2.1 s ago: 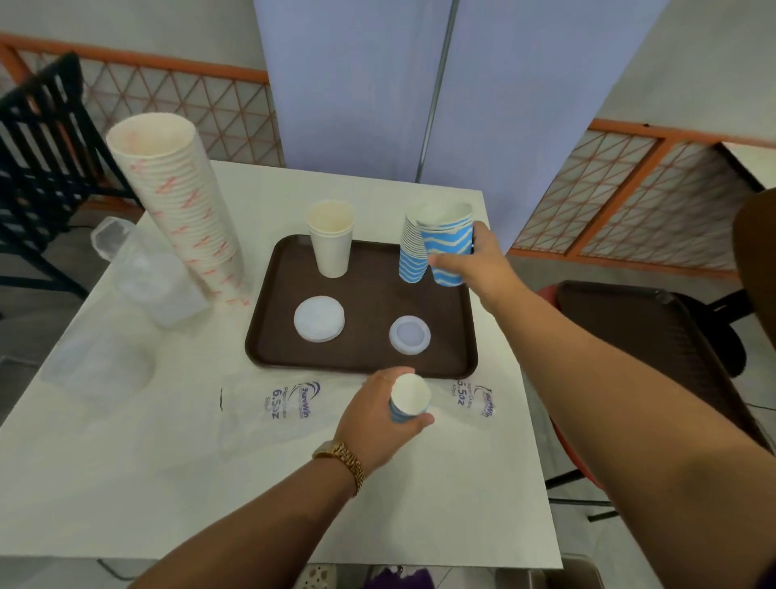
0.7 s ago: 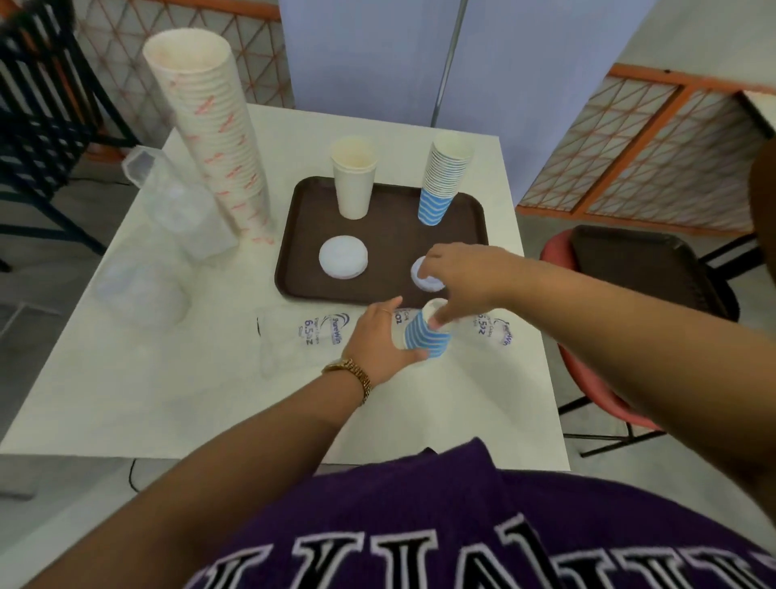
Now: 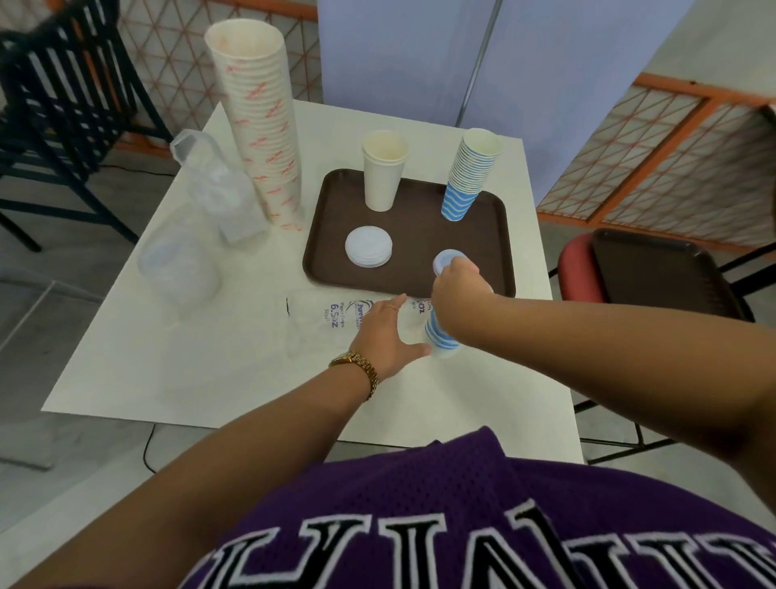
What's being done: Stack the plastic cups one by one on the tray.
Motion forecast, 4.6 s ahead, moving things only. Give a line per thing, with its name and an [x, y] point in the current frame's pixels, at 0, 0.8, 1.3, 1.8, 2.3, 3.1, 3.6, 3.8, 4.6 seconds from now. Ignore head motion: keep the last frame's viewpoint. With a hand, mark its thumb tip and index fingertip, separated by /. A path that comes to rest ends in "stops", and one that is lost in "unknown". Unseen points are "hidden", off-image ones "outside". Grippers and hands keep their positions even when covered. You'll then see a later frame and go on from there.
blue zigzag paper cup: [444, 325] [498, 235] [513, 106] [486, 142] [486, 142] [486, 142] [486, 142] [486, 142] hidden
blue zigzag paper cup: hidden [461, 309] [461, 313] [461, 312] [458, 313] [460, 313] [511, 229] [511, 194] [486, 140]
short stack of blue zigzag cups: [441, 338] [459, 315] [458, 318] [458, 318] [451, 322] [448, 332] [459, 323] stops
left hand: [431, 345]/[402, 292] [479, 333]/[460, 292] [478, 334]/[461, 294] [478, 334]/[460, 294] [468, 344]/[440, 293] [458, 351]/[427, 302] [479, 346]/[449, 292] [477, 346]/[452, 298] [474, 343]/[456, 302]
right hand: [453, 326]/[452, 303] [491, 256]/[497, 236] [488, 125]/[523, 106] [482, 175]/[518, 160] [449, 315]/[444, 276] [462, 294]/[458, 278] [530, 267]/[519, 216] [504, 230]/[510, 186] [476, 170]/[520, 152]

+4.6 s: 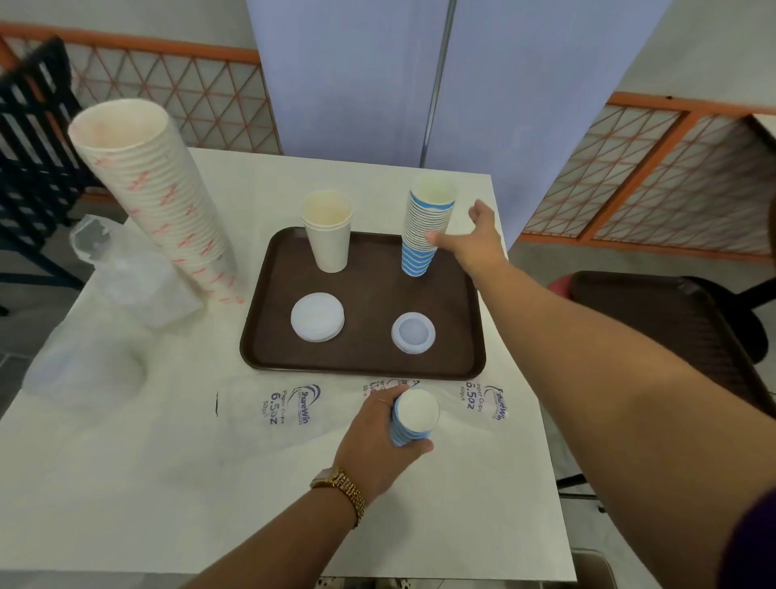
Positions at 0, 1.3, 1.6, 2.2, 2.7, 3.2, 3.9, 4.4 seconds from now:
blue zigzag paper cup: [415, 414] [402, 442] [407, 437] [460, 372] [453, 186] [433, 191] [429, 196] [429, 196]
blue zigzag paper cup: hidden hidden hidden [415, 419] [416, 416] [414, 419] [406, 434] [398, 449]
short stack of blue zigzag cups: [411, 420] [403, 446] [400, 444] [413, 423] [413, 422] [411, 424] [403, 437] [397, 453]
left hand: [430, 442]/[408, 389] [374, 475]/[343, 410] [394, 470]/[363, 404] [437, 451]/[405, 382] [437, 441]/[414, 386] [435, 441]/[411, 390] [400, 457]/[371, 394] [368, 475]/[338, 413]
right hand: [423, 232]/[475, 204] [421, 427]/[413, 399] [444, 410]/[435, 379] [461, 407]/[455, 355] [421, 225]/[461, 185] [415, 208]/[469, 181] [381, 417]/[393, 381] [405, 435]/[405, 413]

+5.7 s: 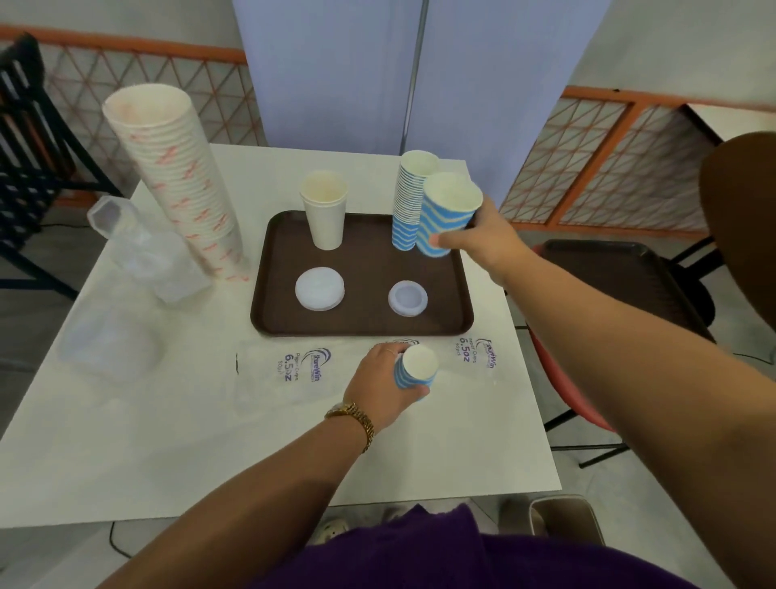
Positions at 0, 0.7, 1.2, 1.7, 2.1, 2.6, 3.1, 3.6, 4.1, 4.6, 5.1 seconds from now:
blue zigzag paper cup: [446, 213] [421, 162] [420, 164] [420, 164] [420, 164] [420, 164] [420, 164] [420, 164] [420, 164] hidden hidden
blue zigzag paper cup: [417, 366] [414, 351] [414, 350] [397, 378] [399, 379] [419, 368] [454, 337] [433, 350] [452, 313] [447, 137] [423, 150]
short stack of blue zigzag cups: [413, 369] [410, 353] [409, 354] [394, 385] [395, 389] [394, 381] [401, 379] [402, 377] [410, 368] stops
left hand: [428, 387]/[411, 344] [425, 368]/[410, 332] [423, 373]/[400, 329] [388, 391]/[360, 348] [376, 403]/[347, 358] [408, 397]/[379, 349] [419, 398]/[391, 346] [412, 389]/[394, 352] [427, 393]/[408, 346] stops
right hand: [426, 244]/[448, 204] [416, 172]/[459, 161] [411, 287]/[412, 275] [407, 378]/[386, 347] [416, 368]/[414, 353] [449, 372]/[430, 340] [475, 352]/[453, 316] [460, 361]/[432, 325] [466, 337]/[452, 302] [418, 168]/[452, 139] [401, 157]/[439, 140]

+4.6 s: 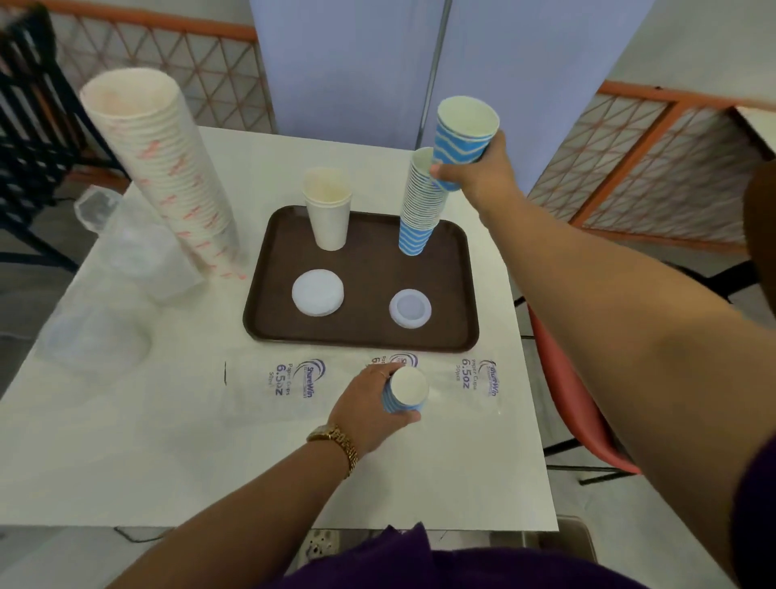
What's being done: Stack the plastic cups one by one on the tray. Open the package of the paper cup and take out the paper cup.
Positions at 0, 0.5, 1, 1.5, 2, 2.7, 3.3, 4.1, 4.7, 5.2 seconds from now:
blue zigzag paper cup: [462, 141] [436, 152] [433, 162] [433, 162] [433, 162] [433, 162] hidden hidden hidden hidden
short stack of blue zigzag cups: [405, 391] [403, 393] [401, 395] [400, 391] [399, 388] [485, 174] [451, 118] [436, 156] stops
left hand: [422, 412]/[406, 366] [420, 413]/[403, 367] [410, 422]/[384, 361] [365, 440]/[333, 381] [378, 438]/[346, 375] [383, 407]/[367, 360] [362, 407]/[354, 381] [353, 400]/[343, 376] [191, 252]/[156, 231] [109, 123]/[123, 110]
right hand: [427, 174]/[469, 142] [411, 160]/[455, 141] [400, 329]/[409, 311] [401, 403]/[395, 378] [422, 407]/[410, 358] [452, 194]/[466, 174] [415, 134]/[462, 117] [382, 317]/[381, 311] [247, 235]/[245, 234] [183, 114]/[185, 118]

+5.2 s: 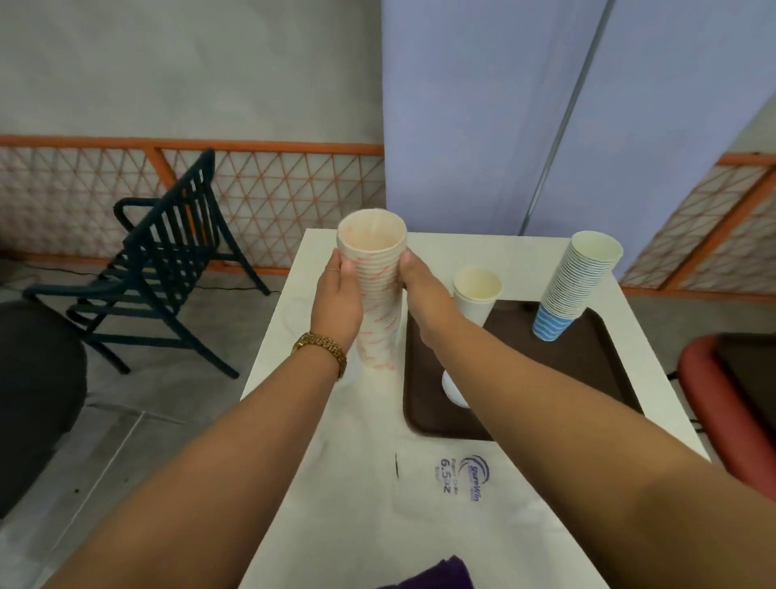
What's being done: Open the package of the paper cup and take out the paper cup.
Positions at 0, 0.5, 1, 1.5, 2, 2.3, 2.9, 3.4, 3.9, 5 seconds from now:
tall stack of large white paper cups: [376, 285] [451, 275] [713, 546] outside outside outside outside outside outside [674, 554]
clear plastic sleeve with red print: [376, 293] [443, 276] [615, 471] [619, 527] [600, 532] [599, 535] [617, 543] [641, 544] [687, 527] [613, 432]
left hand: [346, 257]/[345, 242] [422, 216]/[440, 229] [666, 455]/[649, 450] [711, 552]/[642, 488] [634, 505]/[612, 487] [608, 525]/[609, 510] outside/[725, 499] outside/[731, 402] outside outside/[617, 493]
right hand: [405, 246]/[391, 244] [497, 217]/[479, 216] [733, 429]/[703, 428] [756, 494]/[695, 464] [703, 502]/[662, 481] [689, 493]/[676, 497] [730, 445]/[733, 439] [763, 548]/outside outside [735, 528]/[637, 487]

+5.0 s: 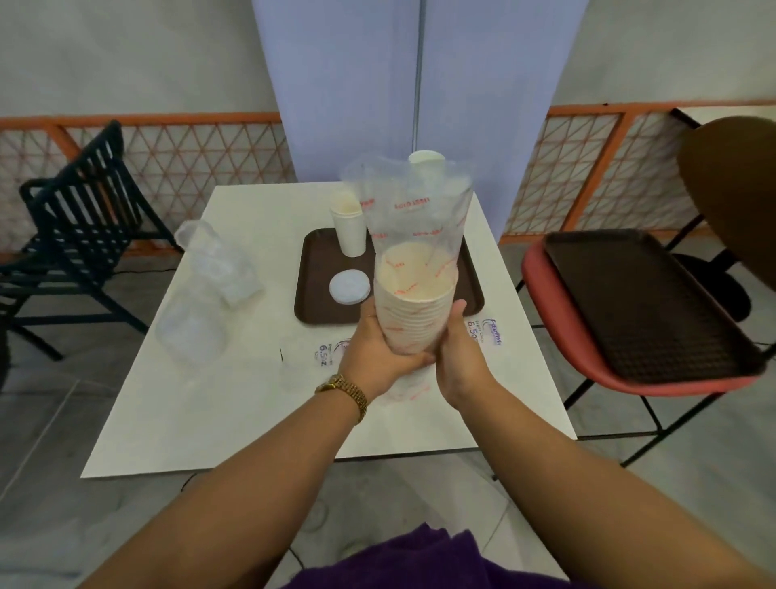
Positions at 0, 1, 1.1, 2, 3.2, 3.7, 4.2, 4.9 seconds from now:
tall stack of large white paper cups: [413, 312] [430, 248] [438, 251] [448, 305] [429, 350] [429, 350] [429, 337] [441, 345]
clear plastic sleeve with red print: [413, 273] [404, 203] [414, 210] [449, 300] [430, 347] [434, 338] [429, 298] [438, 292]
left hand: [442, 354]/[393, 294] [477, 327]/[441, 280] [468, 352]/[447, 307] [426, 393]/[398, 333] [417, 261]/[425, 258] [443, 239]/[427, 217] [463, 321]/[393, 260] [469, 334]/[417, 283]
right hand: [455, 296]/[418, 298] [492, 316]/[455, 317] [502, 314]/[471, 312] [475, 224]/[504, 216] [459, 267]/[467, 272] [428, 271]/[439, 260] [421, 199]/[434, 203] [423, 302]/[436, 233]

